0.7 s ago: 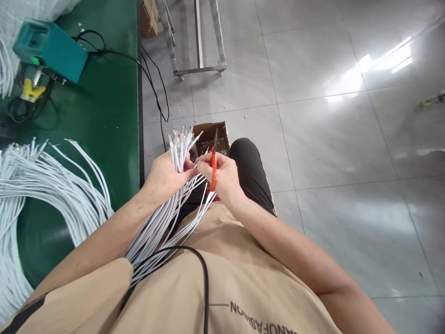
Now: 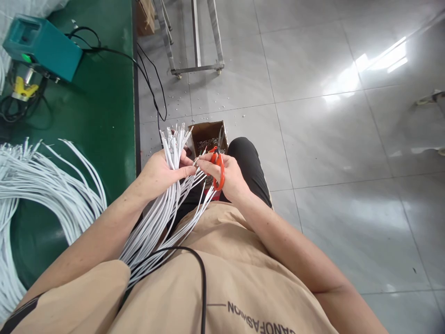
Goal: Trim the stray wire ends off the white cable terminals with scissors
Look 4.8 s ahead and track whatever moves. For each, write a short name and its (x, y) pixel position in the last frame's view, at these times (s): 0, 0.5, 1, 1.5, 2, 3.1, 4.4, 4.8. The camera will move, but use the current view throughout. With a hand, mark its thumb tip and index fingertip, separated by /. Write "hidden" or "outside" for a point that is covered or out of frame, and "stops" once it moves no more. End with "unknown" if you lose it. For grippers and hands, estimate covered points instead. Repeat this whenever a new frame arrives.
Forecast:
red-handled scissors: (218, 161) (211, 163) (201, 172) (210, 163) (207, 169) (210, 174) (214, 147) (208, 160)
left hand: (196, 169)/(190, 164) (197, 168)/(189, 167) (191, 164)/(184, 160) (195, 162)/(191, 152) (193, 162)/(188, 155) (192, 165)/(189, 159) (195, 159)/(183, 155) (195, 159)/(182, 153)
right hand: (197, 160)/(199, 163) (201, 166)/(202, 168) (196, 174)/(198, 175) (207, 165)/(213, 172) (208, 168)/(212, 172) (211, 175)/(216, 180) (189, 148)/(192, 157) (200, 160)/(209, 167)

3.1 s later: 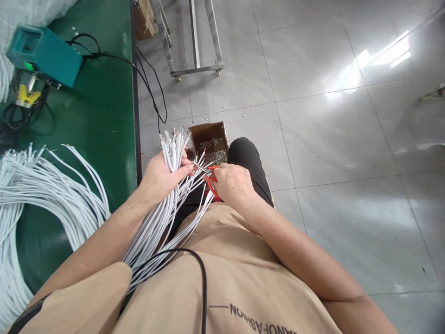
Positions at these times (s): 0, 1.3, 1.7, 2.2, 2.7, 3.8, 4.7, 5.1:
red-handled scissors: (210, 175) (212, 150) (207, 161) (206, 165) (206, 166) (215, 156) (211, 143) (214, 141)
left hand: (191, 167)/(188, 162) (194, 162)/(183, 158) (194, 161)/(181, 156) (193, 163)/(184, 157) (193, 162)/(184, 158) (197, 165)/(183, 164) (194, 163)/(191, 151) (195, 165)/(187, 158)
right hand: (211, 176)/(216, 181) (188, 151)/(191, 160) (200, 162)/(209, 169) (204, 167)/(214, 172) (202, 168)/(211, 170) (199, 161)/(198, 163) (192, 142)/(189, 144) (188, 146)/(191, 147)

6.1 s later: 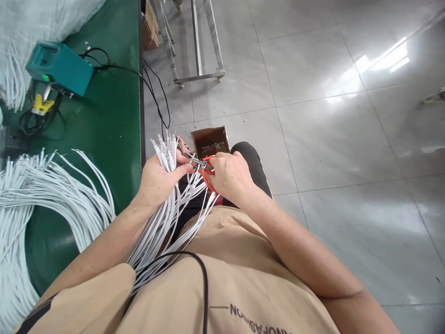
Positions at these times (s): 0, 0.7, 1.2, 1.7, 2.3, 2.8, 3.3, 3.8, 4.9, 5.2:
red-handled scissors: (207, 168) (215, 154) (219, 153) (207, 176) (208, 165) (215, 157) (207, 169) (212, 162) (207, 151) (207, 159)
left hand: (193, 165)/(185, 161) (195, 164)/(187, 162) (195, 167)/(188, 165) (192, 164)/(183, 160) (194, 162)/(192, 152) (195, 165)/(190, 152) (196, 164)/(190, 152) (195, 165)/(190, 151) (192, 161)/(184, 162) (191, 162)/(181, 159)
right hand: (203, 168)/(212, 172) (200, 156)/(196, 155) (199, 155)/(193, 155) (196, 171)/(198, 175) (205, 165)/(205, 168) (202, 159)/(200, 162) (208, 170)/(210, 172) (198, 162)/(202, 168) (187, 151)/(190, 156) (198, 159)/(204, 165)

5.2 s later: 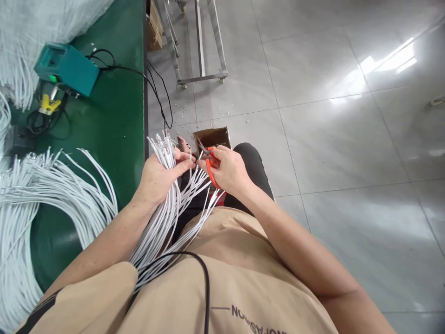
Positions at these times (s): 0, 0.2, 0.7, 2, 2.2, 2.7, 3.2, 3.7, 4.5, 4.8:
red-handled scissors: (209, 160) (206, 164) (207, 167) (215, 156) (213, 159) (219, 155) (210, 152) (205, 164) (208, 167) (209, 169)
left hand: (194, 162)/(183, 159) (192, 162)/(184, 159) (193, 162)/(187, 160) (197, 166)/(189, 164) (197, 165)/(190, 164) (196, 162)/(193, 158) (196, 162)/(187, 160) (192, 161)/(185, 157) (194, 164)/(187, 161) (194, 163)/(186, 161)
right hand: (200, 159)/(206, 165) (203, 165)/(210, 170) (206, 168)/(213, 173) (198, 158)/(196, 160) (200, 161)/(201, 165) (204, 151)/(204, 153) (189, 155)/(191, 154) (202, 166)/(210, 172) (207, 169)/(214, 172) (207, 171)/(214, 174)

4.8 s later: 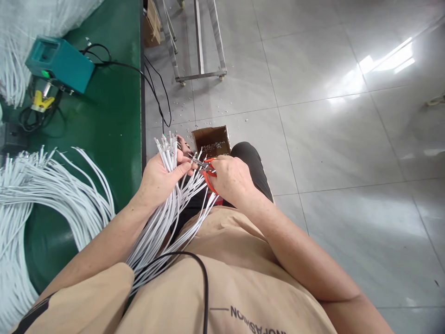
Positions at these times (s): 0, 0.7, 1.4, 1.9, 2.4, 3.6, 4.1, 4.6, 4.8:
red-handled scissors: (208, 169) (217, 153) (217, 158) (217, 161) (213, 158) (218, 152) (226, 146) (212, 152) (211, 149)
left hand: (193, 163)/(185, 160) (198, 167)/(183, 165) (198, 169)/(182, 167) (200, 169)/(185, 168) (194, 166)/(184, 164) (195, 165)/(180, 166) (192, 164)/(194, 155) stops
right hand: (206, 170)/(213, 174) (197, 161)/(193, 162) (196, 160)/(199, 166) (197, 162)/(200, 167) (194, 159)/(194, 160) (199, 147)/(199, 164) (211, 140)/(208, 145) (199, 145)/(196, 148) (194, 149)/(192, 151)

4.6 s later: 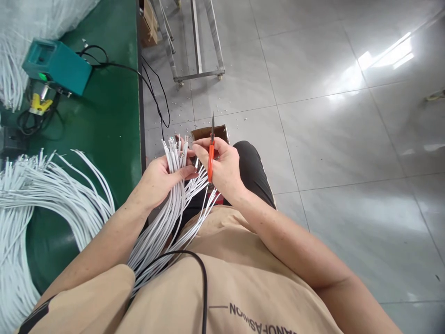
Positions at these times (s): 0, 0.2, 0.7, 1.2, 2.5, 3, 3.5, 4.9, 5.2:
red-handled scissors: (211, 151) (210, 149) (207, 147) (213, 151) (202, 162) (209, 158) (213, 151) (217, 143) (205, 135)
bundle of white cables: (169, 215) (169, 215) (170, 216) (167, 215) (164, 208) (162, 209) (160, 217) (168, 203) (170, 197)
left hand: (197, 167)/(196, 155) (196, 165)/(195, 158) (193, 159)/(193, 157) (192, 160)/(181, 158) (186, 158)/(180, 156) (188, 159)/(181, 157) (191, 164)/(183, 160) (189, 158)/(189, 155) (186, 158)/(188, 155)
right hand: (198, 145)/(196, 148) (194, 149)/(192, 151) (186, 149)/(189, 152) (193, 149)/(196, 159) (203, 163)/(210, 169) (201, 159)/(206, 164) (194, 157)/(194, 158) (200, 141)/(201, 145) (190, 134)/(189, 138)

